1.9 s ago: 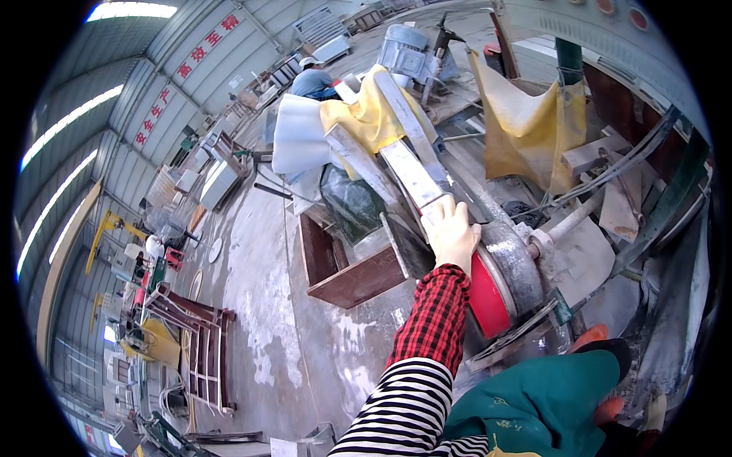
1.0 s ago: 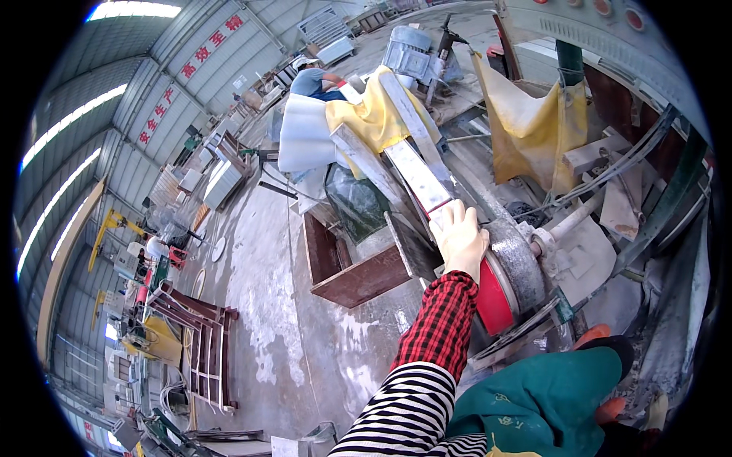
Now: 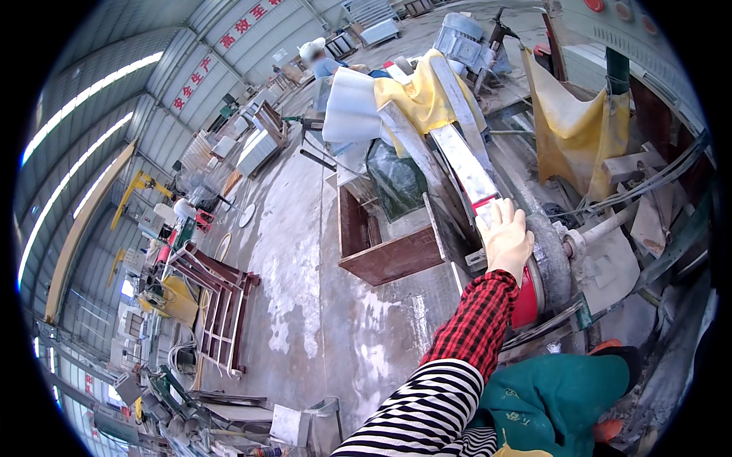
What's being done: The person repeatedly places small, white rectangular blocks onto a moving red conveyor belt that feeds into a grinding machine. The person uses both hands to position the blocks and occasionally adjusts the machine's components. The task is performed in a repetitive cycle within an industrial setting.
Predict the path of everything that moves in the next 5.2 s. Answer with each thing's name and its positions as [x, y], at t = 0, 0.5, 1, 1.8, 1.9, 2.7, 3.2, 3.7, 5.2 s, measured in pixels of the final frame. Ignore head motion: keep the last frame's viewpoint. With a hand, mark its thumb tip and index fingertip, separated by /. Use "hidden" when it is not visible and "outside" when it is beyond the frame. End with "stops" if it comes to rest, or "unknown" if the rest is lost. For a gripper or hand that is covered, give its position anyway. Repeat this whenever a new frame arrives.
small white marble tile: [489, 215] [490, 220] [497, 239] hidden hidden hidden hidden hidden hidden
left hand: [526, 235]/[518, 216] [526, 239]/[517, 218] [522, 268]/[524, 246] unknown
right hand: [651, 413]/[650, 412] [650, 419]/[649, 418] [652, 421]/[651, 421] [681, 359]/[683, 339] [680, 354]/[684, 333] unknown

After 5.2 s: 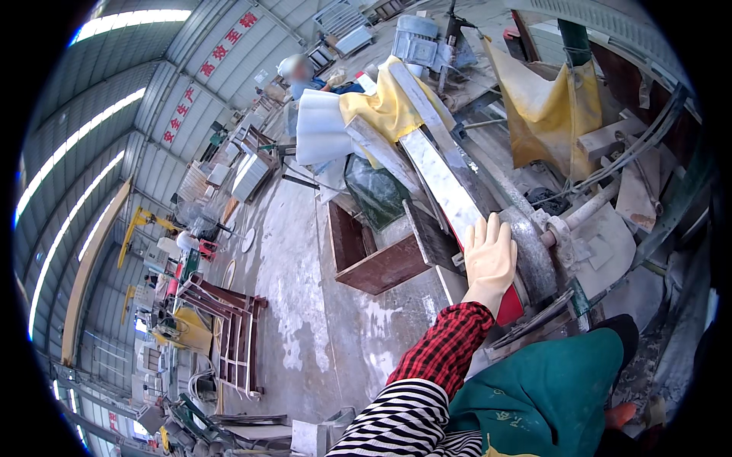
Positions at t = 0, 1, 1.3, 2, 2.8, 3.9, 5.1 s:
small white marble tile: [483, 238] [490, 243] [491, 245] [495, 253] [481, 253] hidden hidden
left hand: [513, 242]/[507, 227] [520, 250]/[514, 229] [520, 254]/[514, 232] [525, 263]/[519, 238] [497, 275]/[476, 233] [548, 220]/[558, 189] [501, 232]/[505, 199]
right hand: [655, 390]/[656, 389] [653, 394]/[654, 393] [652, 395]/[652, 394] [655, 395]/[655, 394] [662, 372]/[664, 363] unknown

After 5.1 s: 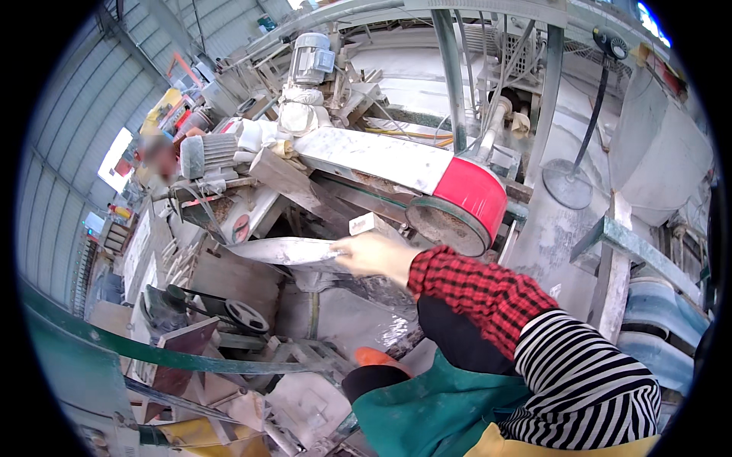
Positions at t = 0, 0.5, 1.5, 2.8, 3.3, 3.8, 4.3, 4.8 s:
right hand: [341, 258]/[338, 250] [336, 316]/[328, 309] [408, 196]/[416, 169] [340, 283]/[339, 276] [375, 315]/[366, 306] stops

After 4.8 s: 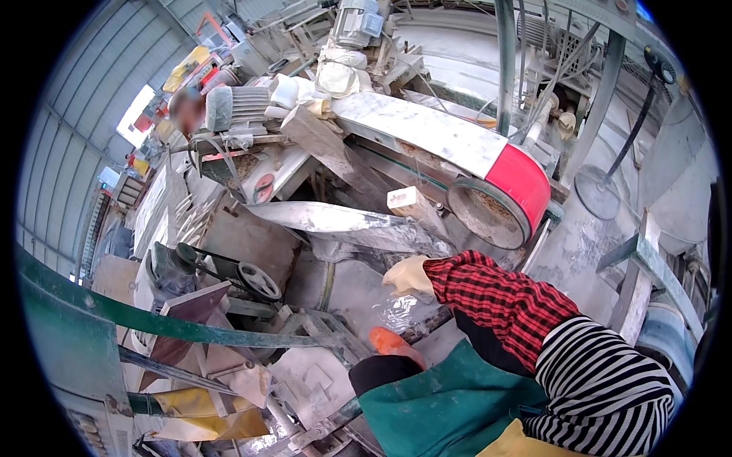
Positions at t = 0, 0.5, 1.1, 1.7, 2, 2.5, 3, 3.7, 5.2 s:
small white marble tile: hidden hidden outside outside outside outside outside outside [463, 169]
right hand: [396, 297]/[386, 283] [397, 295]/[387, 282] [405, 283]/[394, 272] [410, 279]/[395, 272] [408, 282]/[394, 274] [409, 281]/[394, 276] [411, 275]/[398, 270] [383, 259]/[373, 250] [473, 180]/[461, 172]

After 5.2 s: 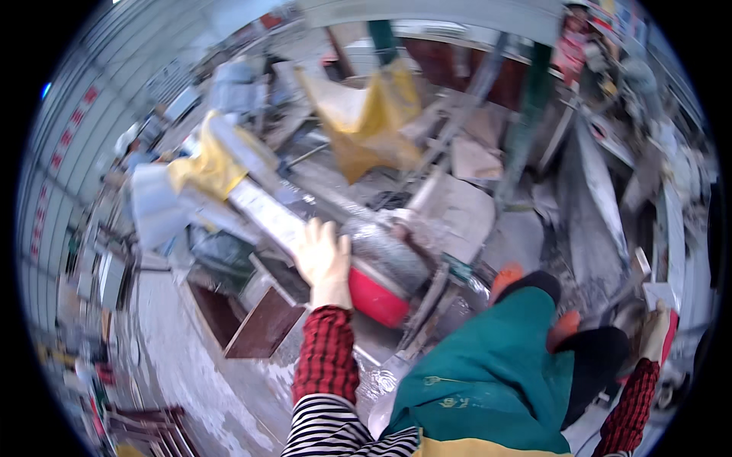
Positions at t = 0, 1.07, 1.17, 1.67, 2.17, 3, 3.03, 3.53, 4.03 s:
small white marble tile: [659, 296] [663, 307] [665, 316] hidden hidden hidden hidden hidden hidden
small white marble tile: hidden hidden hidden [290, 253] [282, 248] [583, 207] [589, 212] [606, 239] [594, 238]
left hand: [342, 240]/[329, 226] [322, 255]/[312, 245] [318, 255]/[310, 242] [315, 247]/[302, 233] [309, 253]/[294, 236] [580, 257]/[596, 224] [586, 262]/[603, 230] [379, 225]/[370, 202] [305, 252]/[293, 235]
right hand: [654, 307]/[656, 295] [650, 311]/[657, 310] [652, 327]/[659, 320] [607, 253]/[607, 244] [596, 270]/[592, 263] [590, 238]/[578, 232] [593, 239]/[584, 231] [612, 243]/[606, 235] [601, 241]/[595, 235]

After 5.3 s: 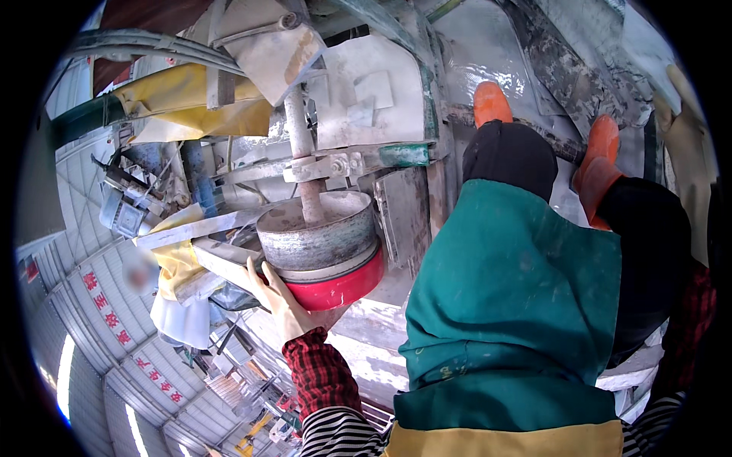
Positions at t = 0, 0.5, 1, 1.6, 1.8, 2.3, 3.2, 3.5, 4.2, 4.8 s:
small white marble tile: [650, 55] [658, 59] [669, 64] [663, 57] [664, 62] [666, 64] [667, 62] [670, 65] hidden hidden
left hand: [267, 266]/[250, 259] [274, 271]/[255, 261] [269, 262]/[255, 256] [273, 250]/[256, 246] [267, 254]/[246, 253] [258, 252]/[239, 255] [261, 252]/[242, 256] [265, 253]/[244, 256] [262, 258]/[246, 261] [392, 206]/[357, 168]

